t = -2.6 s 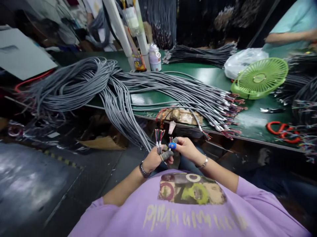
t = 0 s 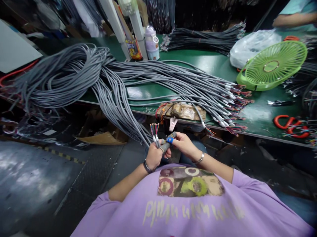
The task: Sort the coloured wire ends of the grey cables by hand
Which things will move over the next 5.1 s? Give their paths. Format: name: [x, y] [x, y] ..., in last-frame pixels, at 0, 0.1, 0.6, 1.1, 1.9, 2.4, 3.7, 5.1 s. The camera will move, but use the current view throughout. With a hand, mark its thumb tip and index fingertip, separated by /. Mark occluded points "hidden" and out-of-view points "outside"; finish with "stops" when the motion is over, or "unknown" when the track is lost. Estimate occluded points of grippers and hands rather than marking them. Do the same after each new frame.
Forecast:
bunch of grey cables with coloured wire ends: [157, 141] [156, 141] [155, 141] [155, 142] [154, 140] [155, 138] [161, 141] [159, 131]
left hand: [171, 143]/[170, 149] [170, 142]/[170, 149] [170, 142]/[168, 149] [171, 143]/[169, 151] [169, 141]/[168, 149] [170, 140]/[167, 147] [174, 146]/[169, 154] [172, 137]/[168, 141]
right hand: [168, 139]/[170, 141] [168, 139]/[171, 141] [172, 136]/[172, 140] [170, 140]/[171, 141] [171, 143]/[173, 143] [173, 139]/[174, 141] [173, 138]/[174, 141] [175, 118]/[170, 122]

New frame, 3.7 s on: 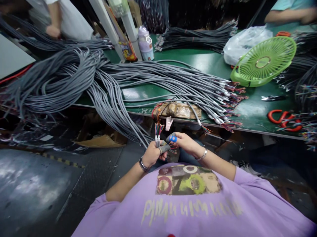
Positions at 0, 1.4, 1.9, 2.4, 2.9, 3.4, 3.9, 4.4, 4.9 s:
bunch of grey cables with coloured wire ends: [158, 142] [155, 131] [154, 134] [154, 134] [156, 134] [152, 136] [151, 135] [153, 135] [150, 137]
left hand: [171, 146]/[166, 154] [168, 136]/[165, 141] [168, 139]/[165, 144] [170, 136]/[167, 142] [170, 135]/[168, 143] [168, 137]/[167, 143] [167, 134]/[166, 140] [168, 134]/[166, 140] [166, 136]/[165, 142]
right hand: [169, 138]/[171, 140] [171, 118]/[167, 122] [174, 116]/[168, 125] [173, 119]/[168, 125] [172, 117]/[166, 123] [172, 118]/[166, 122] [171, 120]/[167, 125] [171, 115]/[165, 123] [171, 120]/[167, 125]

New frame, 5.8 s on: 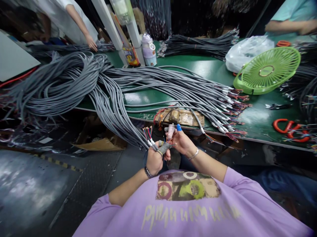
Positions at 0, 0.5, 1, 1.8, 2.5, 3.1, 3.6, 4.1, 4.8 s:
left hand: [168, 143]/[167, 149] [171, 149]/[169, 156] [169, 145]/[167, 151] [170, 143]/[169, 150] [165, 139]/[164, 146] [167, 140]/[167, 147] [170, 148]/[169, 155] [169, 146]/[170, 151] [165, 148]/[167, 151]
right hand: [177, 123]/[168, 130] [170, 147]/[171, 147] [176, 128]/[172, 135] [177, 123]/[169, 132] [175, 126]/[170, 133] [176, 122]/[169, 130] [170, 145]/[173, 146] [174, 143]/[173, 145] [165, 144]/[169, 147]

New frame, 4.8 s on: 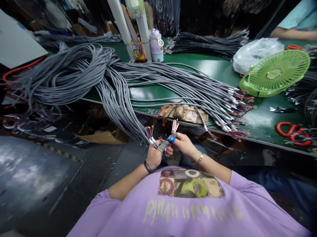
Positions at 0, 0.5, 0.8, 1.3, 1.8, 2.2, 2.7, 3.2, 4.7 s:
bunch of grey cables with coloured wire ends: [154, 143] [151, 142] [150, 140] [155, 134] [157, 136] [158, 136] [154, 138] [158, 138] [162, 145]
left hand: [168, 142]/[169, 145] [165, 139]/[166, 143] [166, 138]/[166, 142] [172, 135]/[172, 139] [173, 136]/[173, 142] [174, 137]/[173, 142] [170, 137]/[170, 141] [172, 136]/[172, 141] [176, 148]/[174, 154]
right hand: [168, 138]/[171, 141] [168, 139]/[171, 141] [180, 129]/[177, 137] [179, 122]/[173, 130] [179, 119]/[171, 124] [182, 119]/[170, 126] [179, 121]/[172, 126] [177, 119]/[172, 124] [170, 144]/[172, 144]

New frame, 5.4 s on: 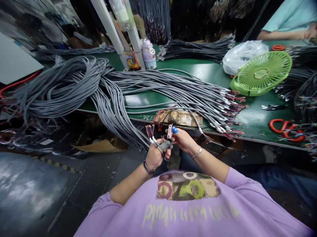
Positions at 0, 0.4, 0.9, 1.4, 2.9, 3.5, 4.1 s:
bunch of grey cables with coloured wire ends: [154, 142] [156, 142] [155, 143] [157, 152] [153, 144] [153, 145] [156, 144]
left hand: [169, 141]/[170, 147] [170, 141]/[171, 147] [169, 143]/[170, 148] [172, 150]/[170, 155] [168, 143]/[168, 147] [167, 141]/[168, 146] [169, 141]/[170, 147]
right hand: [172, 128]/[170, 135] [173, 125]/[167, 133] [175, 124]/[168, 133] [169, 147]/[171, 148] [176, 123]/[168, 133] [174, 126]/[170, 133] [174, 123]/[167, 131]

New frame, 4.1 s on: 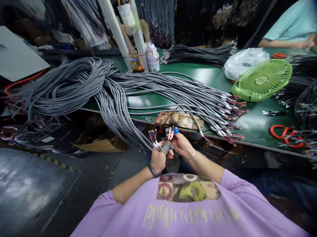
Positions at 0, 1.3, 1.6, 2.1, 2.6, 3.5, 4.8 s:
bunch of grey cables with coloured wire ends: [157, 145] [154, 151] [154, 153] [156, 152] [154, 151] [151, 143] [153, 151]
left hand: [170, 143]/[170, 149] [168, 151]/[168, 155] [167, 151]/[168, 155] [168, 151]/[168, 155] [167, 149]/[168, 154] [167, 140]/[167, 145] [167, 148]/[168, 153]
right hand: [176, 125]/[169, 133] [169, 144]/[171, 145] [171, 147]/[171, 148] [169, 151]/[171, 150] [171, 147]/[172, 148] [173, 129]/[170, 133] [173, 148]/[172, 147]

